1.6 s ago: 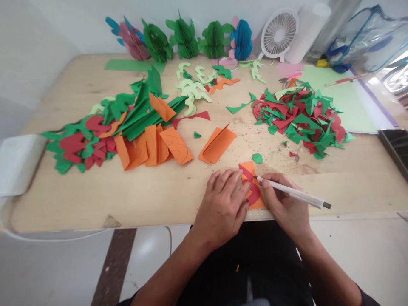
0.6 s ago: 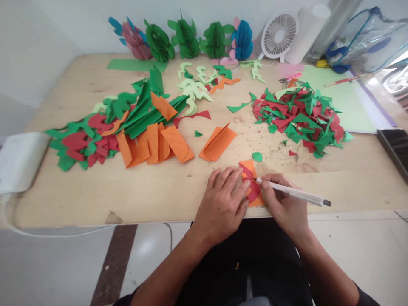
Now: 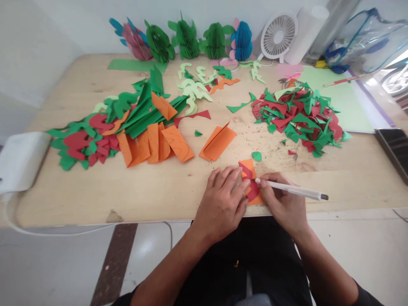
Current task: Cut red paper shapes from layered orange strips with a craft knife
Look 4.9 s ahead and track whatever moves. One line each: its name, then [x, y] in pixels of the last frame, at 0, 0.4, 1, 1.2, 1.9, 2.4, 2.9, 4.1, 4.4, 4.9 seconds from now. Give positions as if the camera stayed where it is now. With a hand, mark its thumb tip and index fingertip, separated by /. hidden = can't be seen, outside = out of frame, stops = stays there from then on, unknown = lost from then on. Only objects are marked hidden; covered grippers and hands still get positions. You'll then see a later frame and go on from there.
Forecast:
white pen-shaped tool: [291, 189] [292, 190] [297, 196] [298, 198] [300, 205] [301, 208] [301, 213] [297, 224] [304, 225] [287, 225]
right hand: [262, 182]/[260, 184] [263, 183]/[261, 186] [265, 186]/[264, 189] [267, 187]/[265, 190] [269, 192]/[267, 194] [270, 194]/[268, 196] [270, 197]/[268, 199] [270, 203]/[267, 206] [274, 202]/[269, 200] [264, 203]/[258, 195]

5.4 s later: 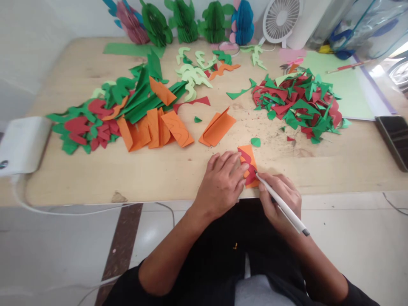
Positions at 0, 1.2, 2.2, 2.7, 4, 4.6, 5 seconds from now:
white pen-shaped tool: [282, 204] [297, 197] [288, 200] [287, 200] [293, 199] [297, 195] [298, 194]
right hand: [262, 185]/[256, 177] [266, 184]/[260, 180] [257, 189]/[255, 191] [258, 189]/[255, 192] [263, 187]/[260, 190] [267, 183]/[264, 186] [268, 181]/[265, 183]

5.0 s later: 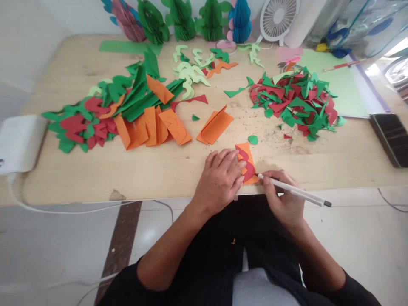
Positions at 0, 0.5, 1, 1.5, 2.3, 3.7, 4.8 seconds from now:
white pen-shaped tool: [293, 190] [292, 189] [288, 192] [280, 195] [273, 197] [272, 199] [268, 170]
left hand: [241, 175]/[245, 165] [241, 176]/[245, 165] [242, 175]/[245, 165] [242, 175]/[245, 164] [243, 175]/[245, 165] [242, 179]/[245, 164] [243, 183]/[247, 165]
right hand: [265, 178]/[262, 180] [264, 175]/[262, 177] [263, 177]/[258, 171] [259, 178]/[254, 170] [256, 178]/[249, 170] [258, 178]/[250, 170] [247, 161]/[241, 158]

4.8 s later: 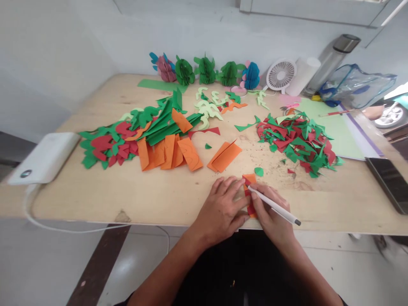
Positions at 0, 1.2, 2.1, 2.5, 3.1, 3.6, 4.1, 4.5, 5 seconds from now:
white pen-shaped tool: [273, 205] [269, 212] [269, 212] [270, 213] [270, 211] [277, 199] [275, 198] stops
left hand: [248, 216]/[253, 196] [246, 213]/[251, 197] [244, 212]/[250, 195] stops

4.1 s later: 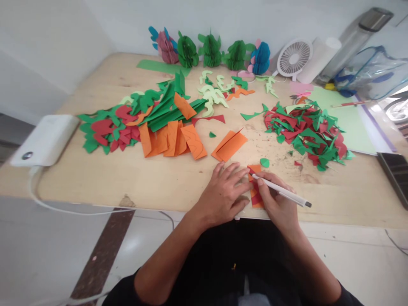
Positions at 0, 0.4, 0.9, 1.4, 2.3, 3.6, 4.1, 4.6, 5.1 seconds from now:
white pen-shaped tool: [281, 190] [279, 190] [278, 191] [280, 194] [277, 190] [278, 193] [281, 195] [283, 197] [283, 199]

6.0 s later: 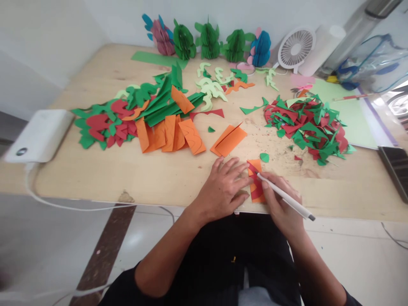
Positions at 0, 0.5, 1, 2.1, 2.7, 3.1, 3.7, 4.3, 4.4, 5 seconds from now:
white pen-shaped tool: [285, 196] [276, 203] [287, 194] [286, 185] [286, 186] [287, 187] [288, 187] stops

